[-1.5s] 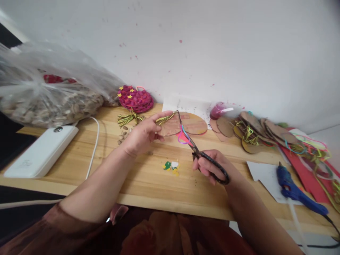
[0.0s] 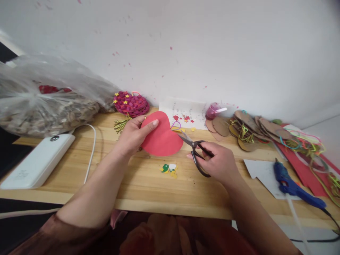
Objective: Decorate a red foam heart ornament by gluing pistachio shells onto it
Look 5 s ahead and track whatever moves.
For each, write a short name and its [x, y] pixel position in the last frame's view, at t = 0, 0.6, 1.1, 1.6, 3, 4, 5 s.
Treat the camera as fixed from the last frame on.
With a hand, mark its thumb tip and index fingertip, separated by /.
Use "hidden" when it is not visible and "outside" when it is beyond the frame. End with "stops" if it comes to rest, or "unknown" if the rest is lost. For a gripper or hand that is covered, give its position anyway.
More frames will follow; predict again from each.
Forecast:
red heart ornament with cardboard back and tassel: [161, 136] [159, 141] [159, 142] [160, 144] [160, 144] [160, 145] [186, 147]
black-handled scissors: [195, 149] [190, 155] [190, 155] [190, 156] [190, 156] [190, 155] [215, 137]
left hand: [161, 121]/[157, 122] [161, 124]/[157, 128] [162, 125]/[157, 128] [164, 126]/[159, 130] [163, 125]/[158, 128] [163, 126]/[159, 129] [184, 156]/[182, 157]
right hand: [191, 155]/[197, 152] [186, 162]/[197, 164] [186, 162]/[196, 163] [187, 163]/[199, 165] [187, 162]/[201, 165] [188, 161]/[200, 164] [205, 141]/[205, 152]

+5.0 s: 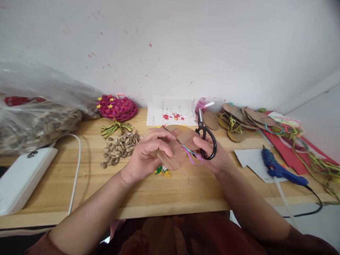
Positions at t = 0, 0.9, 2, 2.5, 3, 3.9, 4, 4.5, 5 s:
red heart ornament with cardboard back and tassel: [176, 146] [171, 155] hidden [174, 152] [175, 145] [172, 139] stops
black-handled scissors: [203, 132] [201, 143] hidden [200, 137] [205, 135] [196, 145] stops
left hand: [174, 156]/[172, 157] [164, 143]/[167, 136] [162, 136]/[167, 133] [170, 146]/[170, 139] [173, 147]/[170, 138] [168, 143]/[165, 136] [170, 144]/[167, 136] stops
right hand: [194, 138]/[196, 148] [185, 153]/[194, 153] unknown

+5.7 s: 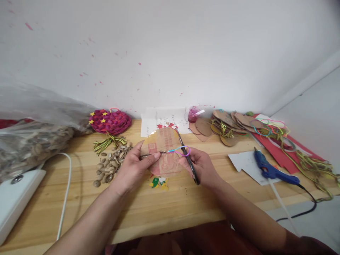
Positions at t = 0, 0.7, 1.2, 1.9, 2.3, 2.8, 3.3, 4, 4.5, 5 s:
red heart ornament with cardboard back and tassel: [164, 151] [156, 150] [156, 155] [151, 152] [152, 156] [151, 153] [153, 152] [157, 153] [155, 151] [159, 153]
left hand: [161, 155]/[157, 144] [151, 150]/[143, 132] [152, 155]/[148, 135] [146, 151]/[140, 129] [148, 155]/[144, 132] [146, 152]/[140, 130] [149, 151]/[142, 130] [153, 153]/[144, 133] [151, 151]/[143, 131] [156, 154]/[145, 134]
right hand: [178, 160]/[186, 164] [176, 166]/[187, 167] [175, 167]/[191, 168] [176, 167]/[192, 168] [175, 169]/[191, 169] [176, 169]/[189, 168] [175, 166]/[189, 167] [175, 165]/[190, 167] [178, 160]/[192, 165] [174, 163]/[190, 167]

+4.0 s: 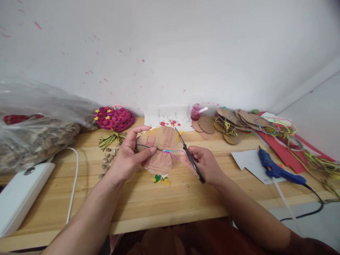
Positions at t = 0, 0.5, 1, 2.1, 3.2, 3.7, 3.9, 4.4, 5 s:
red heart ornament with cardboard back and tassel: [159, 149] [158, 147] [162, 149] [165, 148] [169, 148] [165, 142] [163, 140] [166, 141] [170, 155]
black-handled scissors: [189, 153] [191, 150] [189, 155] [190, 145] [195, 143] [197, 140] [197, 141] [199, 140] [201, 137]
left hand: [155, 149]/[147, 129] [154, 147]/[146, 127] [158, 150]/[148, 130] [161, 151]/[151, 128] [154, 139]/[157, 135] [159, 144]/[154, 143] [159, 144]/[154, 141] [163, 144]/[155, 143] [166, 152]/[171, 146]
right hand: [177, 161]/[192, 164] [180, 156]/[194, 162] [177, 159]/[192, 164] [179, 155]/[185, 154] [180, 151]/[185, 152] [188, 143]/[187, 150] [187, 145]/[187, 153] [188, 148]/[187, 151] [188, 145]/[191, 143]

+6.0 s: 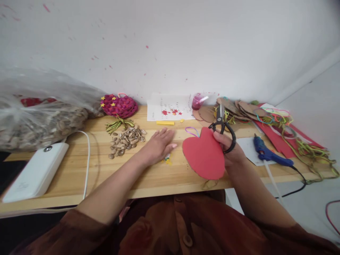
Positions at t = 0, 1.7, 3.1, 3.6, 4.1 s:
red heart ornament with cardboard back and tassel: [205, 154] hidden [199, 151] [180, 147] [181, 147]
black-handled scissors: [222, 126] hidden [224, 140] [211, 133] [218, 135]
red foam scrap: hidden hidden [138, 155] [134, 156] [129, 157]
bunch of green, yellow and white scraps: [167, 159] hidden hidden hidden [140, 159]
left hand: [175, 143]/[175, 131] [167, 161]/[171, 152] [165, 178]/[162, 153] [145, 165]/[152, 158] [164, 165]/[179, 155]

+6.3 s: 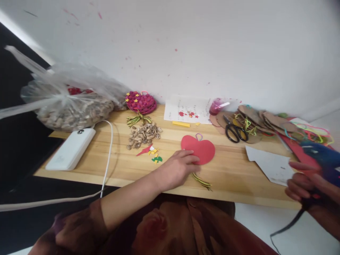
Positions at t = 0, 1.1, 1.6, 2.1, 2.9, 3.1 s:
blue hot glue gun: [324, 161] hidden [222, 130] [219, 132] [216, 134] [216, 134]
left hand: [191, 170]/[200, 170] [198, 169]/[203, 163] [158, 116]/[159, 120] [141, 112]/[143, 115] [140, 118]/[147, 116] [130, 117]/[137, 117]

